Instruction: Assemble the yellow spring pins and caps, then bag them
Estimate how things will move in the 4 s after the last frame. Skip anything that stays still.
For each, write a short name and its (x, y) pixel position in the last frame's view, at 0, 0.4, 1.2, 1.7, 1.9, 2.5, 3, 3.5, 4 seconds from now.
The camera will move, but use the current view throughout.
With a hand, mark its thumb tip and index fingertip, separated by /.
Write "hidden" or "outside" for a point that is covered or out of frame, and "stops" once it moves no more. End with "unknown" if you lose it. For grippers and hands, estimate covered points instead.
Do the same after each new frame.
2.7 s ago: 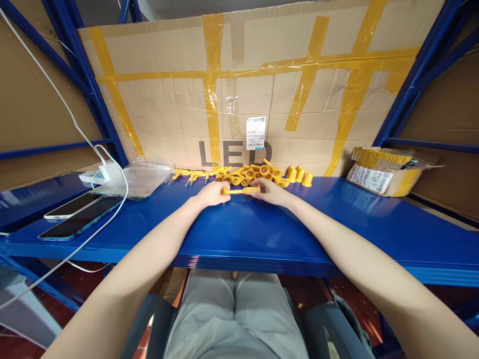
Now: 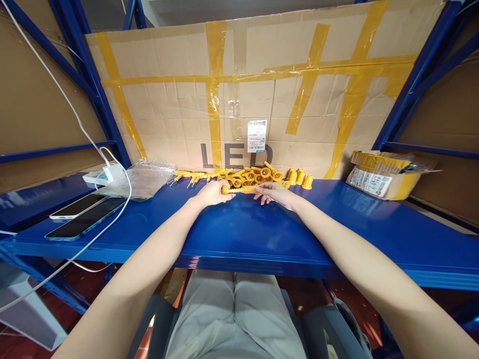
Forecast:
yellow T-handled spring pin: (230, 190) (230, 191) (231, 192) (230, 192) (231, 192) (233, 191) (233, 191) (234, 190) (241, 170)
yellow plastic cap: (249, 189) (249, 190) (250, 192) (251, 192) (252, 192) (254, 192) (254, 192) (255, 193) (262, 170)
left hand: (234, 196)/(229, 191) (236, 195)/(228, 193) (239, 197)/(229, 192) (239, 198)/(228, 194) (240, 197)/(229, 195) (242, 198)/(232, 191) (242, 198)/(233, 191) (243, 197)/(235, 187) (235, 187)/(235, 170)
right hand: (252, 188)/(254, 192) (253, 188)/(255, 193) (252, 187)/(258, 198) (248, 199)/(247, 189) (248, 197)/(247, 191) (249, 196)/(253, 198) (247, 196)/(252, 200) (248, 194)/(254, 200) (262, 169)/(264, 167)

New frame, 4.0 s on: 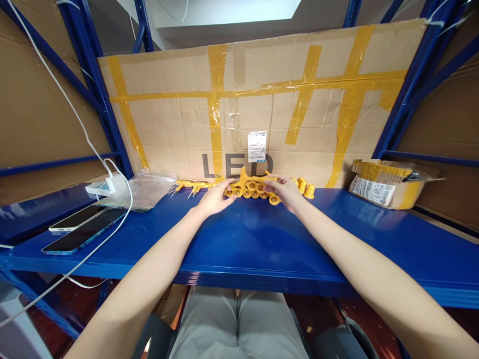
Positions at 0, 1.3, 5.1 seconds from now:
left hand: (237, 197)/(236, 180) (236, 206)/(236, 206) (222, 203)/(221, 204)
right hand: (263, 179)/(265, 177) (306, 183)/(303, 174) (292, 199)/(296, 191)

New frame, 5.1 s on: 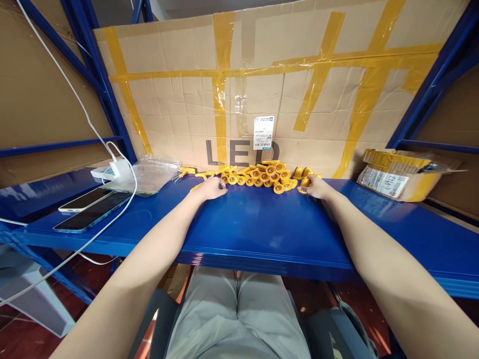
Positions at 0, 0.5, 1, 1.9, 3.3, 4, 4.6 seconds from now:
yellow T-handled spring pin: (199, 186) (212, 193) (227, 192) (231, 192) stops
yellow plastic cap: (305, 182) (305, 183) (305, 183) (261, 191) (254, 191) stops
left hand: (226, 190)/(225, 191) (208, 195)/(211, 190) (221, 196)/(223, 193) (225, 196)/(228, 191) (229, 197)/(231, 194) stops

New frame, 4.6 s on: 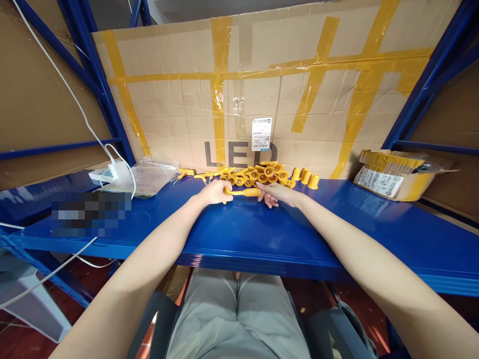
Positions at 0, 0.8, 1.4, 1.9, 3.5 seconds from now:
yellow T-handled spring pin: (232, 192) (233, 192) (232, 192) (231, 192) (236, 159)
yellow plastic cap: (252, 192) (252, 192) (251, 192) (251, 191) (249, 161)
left hand: (229, 198)/(230, 195) (229, 198)/(230, 195) (233, 198)/(230, 195) (239, 198)/(229, 194) (232, 190)/(232, 192)
right hand: (255, 182)/(260, 201) (255, 183)/(262, 203) (253, 190)/(259, 197) (252, 186)/(261, 198) (250, 168)/(241, 161)

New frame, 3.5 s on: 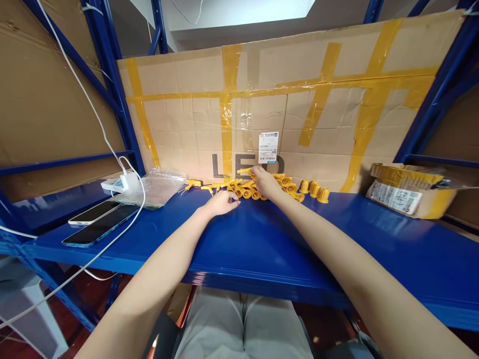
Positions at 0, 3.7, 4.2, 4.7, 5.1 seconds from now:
yellow T-handled spring pin: hidden (213, 198) (211, 202) (235, 208) (236, 207)
yellow plastic cap: (323, 195) hidden hidden (280, 194) (272, 208)
left hand: (239, 202)/(239, 205) (211, 205)/(215, 203) (207, 204)/(213, 192) (230, 212)/(231, 210) (231, 212)/(233, 210)

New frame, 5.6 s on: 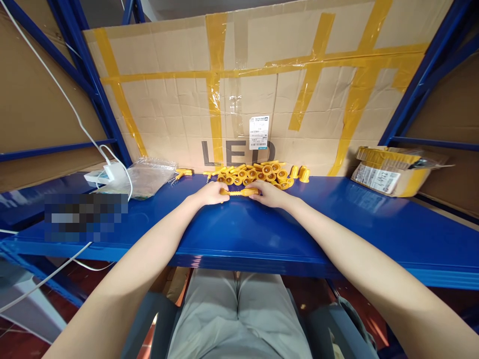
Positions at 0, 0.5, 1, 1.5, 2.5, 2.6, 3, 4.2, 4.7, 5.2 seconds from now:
left hand: (227, 198)/(229, 196) (226, 196)/(227, 192) (227, 195)/(228, 193) (227, 195)/(227, 192) (229, 195)/(228, 191) (231, 195)/(227, 191) (234, 194)/(228, 192) (239, 198)/(228, 195) stops
right hand: (250, 196)/(244, 190) (250, 190)/(255, 192) (250, 190)/(256, 188) (253, 177)/(254, 196) (250, 188)/(253, 197) (250, 193)/(252, 193) (250, 197)/(249, 186) (247, 198)/(247, 192) (245, 195)/(252, 198) (245, 194)/(254, 198)

